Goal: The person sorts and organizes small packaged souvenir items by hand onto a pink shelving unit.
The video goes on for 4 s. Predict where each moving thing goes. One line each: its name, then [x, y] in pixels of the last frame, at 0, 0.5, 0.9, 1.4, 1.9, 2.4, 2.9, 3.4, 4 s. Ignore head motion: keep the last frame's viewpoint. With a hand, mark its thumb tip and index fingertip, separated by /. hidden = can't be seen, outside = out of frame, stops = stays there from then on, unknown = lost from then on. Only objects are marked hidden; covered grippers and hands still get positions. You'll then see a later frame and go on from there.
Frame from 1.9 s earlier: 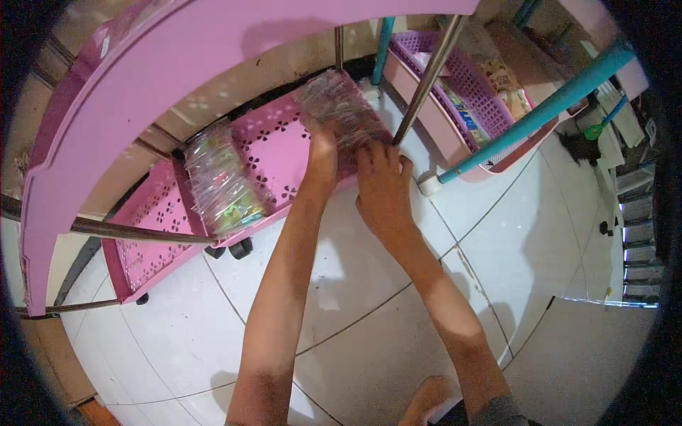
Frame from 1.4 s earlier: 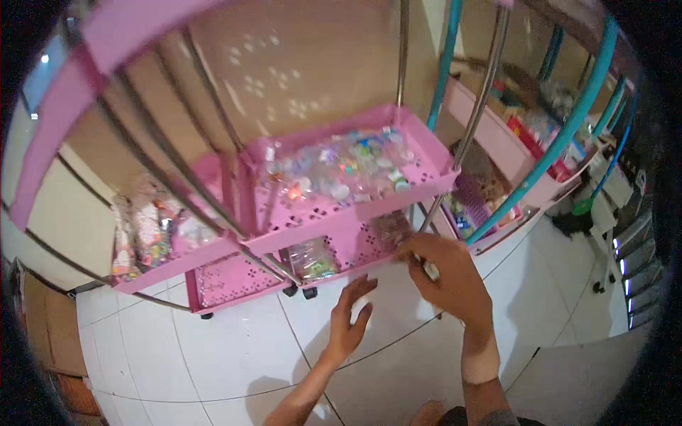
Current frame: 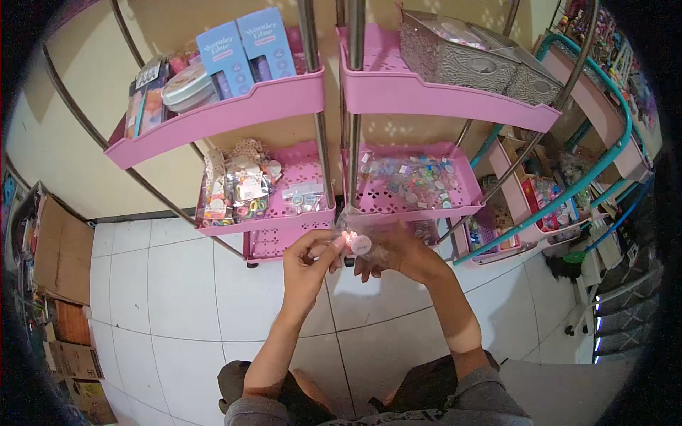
bunch of clear trinket packets: [356, 239] [344, 247] [347, 256] [327, 245] [361, 261] [398, 194] [466, 216] [463, 214] [393, 273]
left hand: [340, 241]/[342, 239] [314, 242]/[327, 247] [333, 261]/[332, 254] [313, 241]/[316, 240] [347, 254]/[345, 257] [382, 185]/[376, 189] [452, 198]/[447, 186] [433, 206]/[427, 206] [392, 279]/[380, 264]
right hand: [378, 232]/[358, 247] [364, 260]/[359, 257] [357, 272]/[351, 264] [409, 206]/[411, 187] [364, 189]/[376, 166] [434, 180]/[438, 175] [453, 237]/[463, 202] [476, 235]/[484, 204] [422, 201]/[423, 187]

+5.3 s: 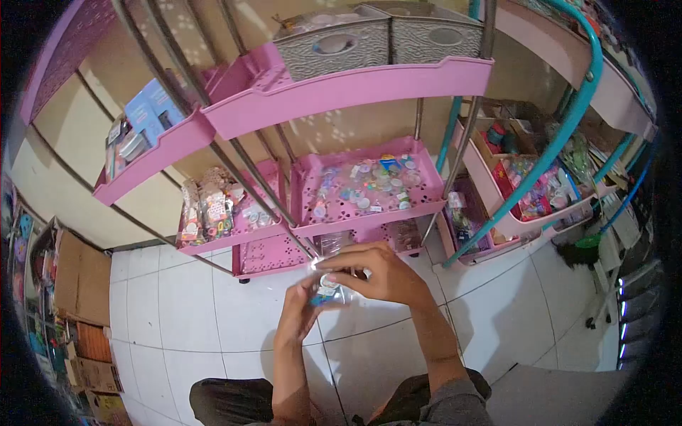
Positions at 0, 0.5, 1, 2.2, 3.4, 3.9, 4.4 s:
bunch of clear trinket packets: [328, 288] [327, 291] [305, 282] [306, 250] [306, 272] [298, 261] [301, 267]
left hand: [293, 283]/[327, 273] [325, 296]/[330, 283] [292, 286]/[299, 278] [301, 251]/[312, 235] [294, 274]/[287, 258] [288, 265]/[276, 248] [290, 269]/[287, 256]
right hand: [337, 276]/[325, 258] [360, 197]/[355, 178] [363, 194]/[364, 187] [353, 229]/[352, 219] [351, 191]/[355, 184] [325, 258]/[330, 247] [329, 258]/[342, 240]

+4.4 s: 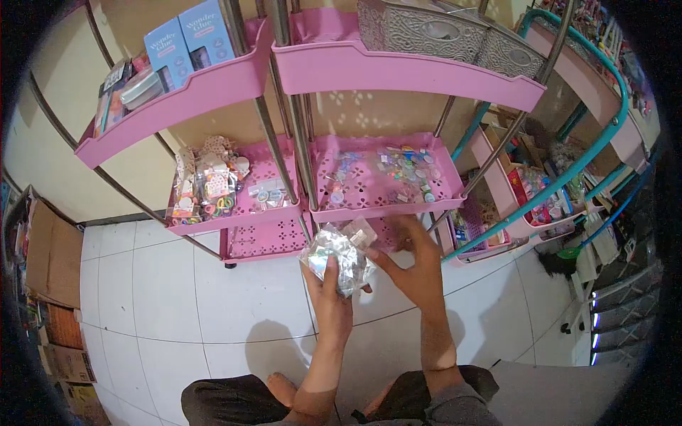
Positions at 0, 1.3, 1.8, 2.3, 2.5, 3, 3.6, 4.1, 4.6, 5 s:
bunch of clear trinket packets: [339, 256] [339, 272] [351, 258] [350, 287] [341, 292] [281, 314] [349, 278] [353, 274] [351, 278] [357, 275]
clear flat souvenir packet: hidden [387, 160] [401, 159] [394, 176] [366, 185] [356, 247] [344, 240] stops
left hand: [329, 259]/[319, 243] [334, 273]/[310, 255] [343, 258]/[328, 239] [342, 290]/[333, 273] [332, 294]/[323, 275] [278, 316]/[261, 299] [344, 275]/[335, 255] [352, 271]/[338, 251] [345, 273]/[336, 259] [346, 273]/[344, 265]
right hand: [377, 247]/[389, 228] [393, 157]/[393, 153] [427, 164]/[415, 166] [406, 190]/[404, 182] [382, 191]/[382, 182] [367, 253]/[370, 249] [353, 249]/[357, 246] [350, 248]/[353, 237] [347, 252]/[346, 245] [361, 280]/[361, 258]

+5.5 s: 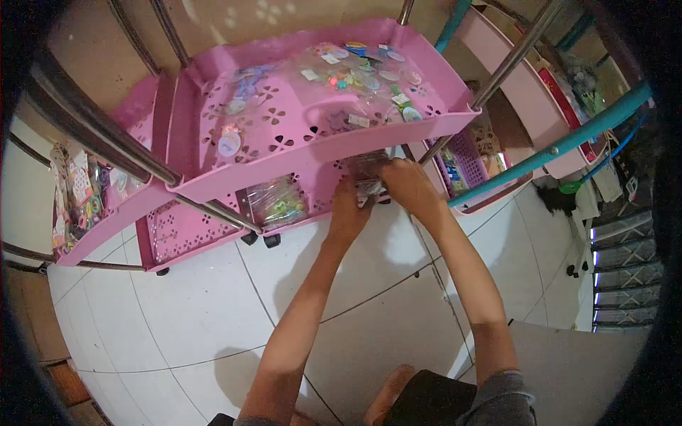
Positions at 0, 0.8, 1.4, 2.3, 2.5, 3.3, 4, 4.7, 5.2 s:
clear packet of purple trinkets: hidden hidden hidden hidden hidden outside [161, 344] [154, 326] [151, 327]
left hand: [369, 192]/[361, 173] [370, 195]/[366, 176] [374, 196]/[363, 175] [369, 202]/[367, 176] [377, 202]/[374, 173] [201, 354]/[264, 316] [127, 350]/[165, 337] [149, 348]/[147, 325] [154, 352]/[127, 299]
right hand: [389, 179]/[376, 170] [386, 167]/[384, 168] [371, 153]/[369, 135] [378, 181]/[383, 172] [388, 205]/[376, 188] outside [263, 128]/[265, 107] [331, 71]/[327, 59] [367, 29]/[366, 29]

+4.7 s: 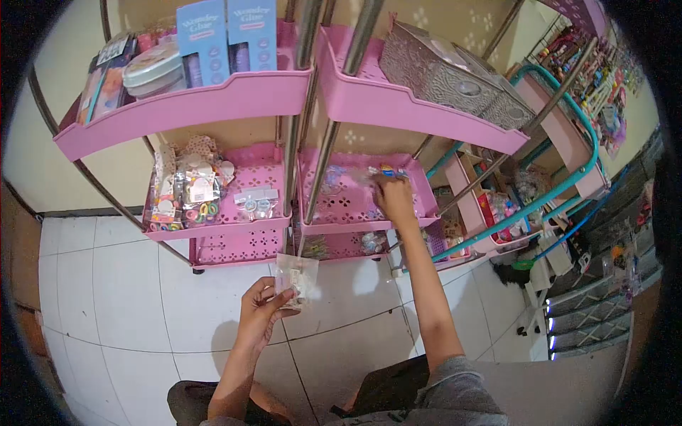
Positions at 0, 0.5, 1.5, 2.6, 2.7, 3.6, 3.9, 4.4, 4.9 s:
clear packet of purple trinkets: [295, 281] [294, 281] [300, 294] [298, 306] [295, 306] [296, 300] [277, 288] [278, 295] [288, 302]
clear packet of green trinkets: hidden [385, 184] [309, 290] [307, 290] [302, 288] hidden hidden hidden hidden
thank-you packet of fruit charms: hidden [385, 205] [348, 274] [339, 305] [334, 304] [310, 291] [283, 284] [376, 248] [372, 244]
left hand: [286, 293]/[286, 282] [289, 294]/[279, 267] [291, 297]/[297, 295] [292, 302]/[298, 307] [288, 304]/[294, 308] [298, 309]/[298, 306] [282, 301]/[281, 297] [283, 303]/[284, 297] [291, 315]/[279, 285]
right hand: [376, 187]/[375, 180] [399, 176]/[398, 171] [346, 253]/[341, 250] [349, 336]/[348, 332] [344, 336]/[340, 330] [338, 296]/[351, 268] [294, 290]/[296, 279] [383, 248]/[384, 243] [375, 250]/[372, 249]

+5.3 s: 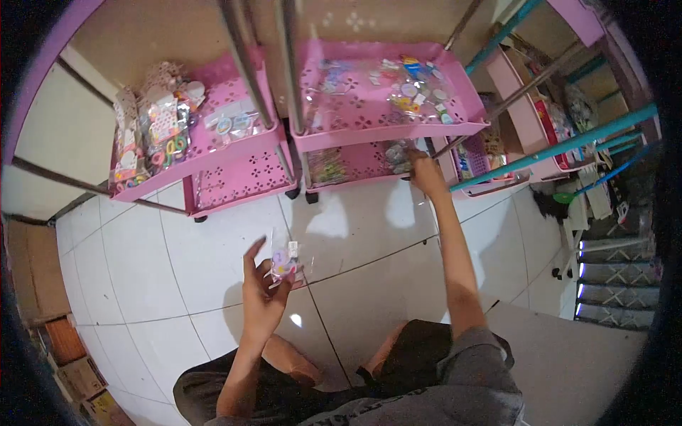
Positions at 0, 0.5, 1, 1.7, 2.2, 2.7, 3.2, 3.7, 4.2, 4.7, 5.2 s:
clear packet of purple trinkets: [288, 261] [409, 172] [402, 162] [398, 161] hidden hidden hidden hidden hidden hidden hidden
thank-you packet of fruit charms: hidden hidden hidden hidden [411, 153] [381, 188] [336, 176] [332, 171] [325, 166] [323, 169] [331, 169]
left hand: [288, 277]/[266, 241] [401, 175]/[404, 169] [398, 171]/[399, 167] [397, 178]/[399, 172] [399, 176]/[398, 167] [375, 202]/[376, 194] [330, 206]/[324, 191] [329, 202]/[315, 187] [333, 207]/[321, 180] [325, 208]/[324, 181] [330, 216]/[327, 188]
right hand: [420, 177]/[416, 168] [403, 201]/[409, 188] [406, 191]/[416, 177] [412, 167]/[410, 163] [426, 153]/[425, 144] [394, 191]/[396, 177] [346, 183]/[339, 172] [344, 179]/[340, 171] [331, 182]/[325, 178] [333, 140]/[338, 128] [341, 159]/[343, 151]

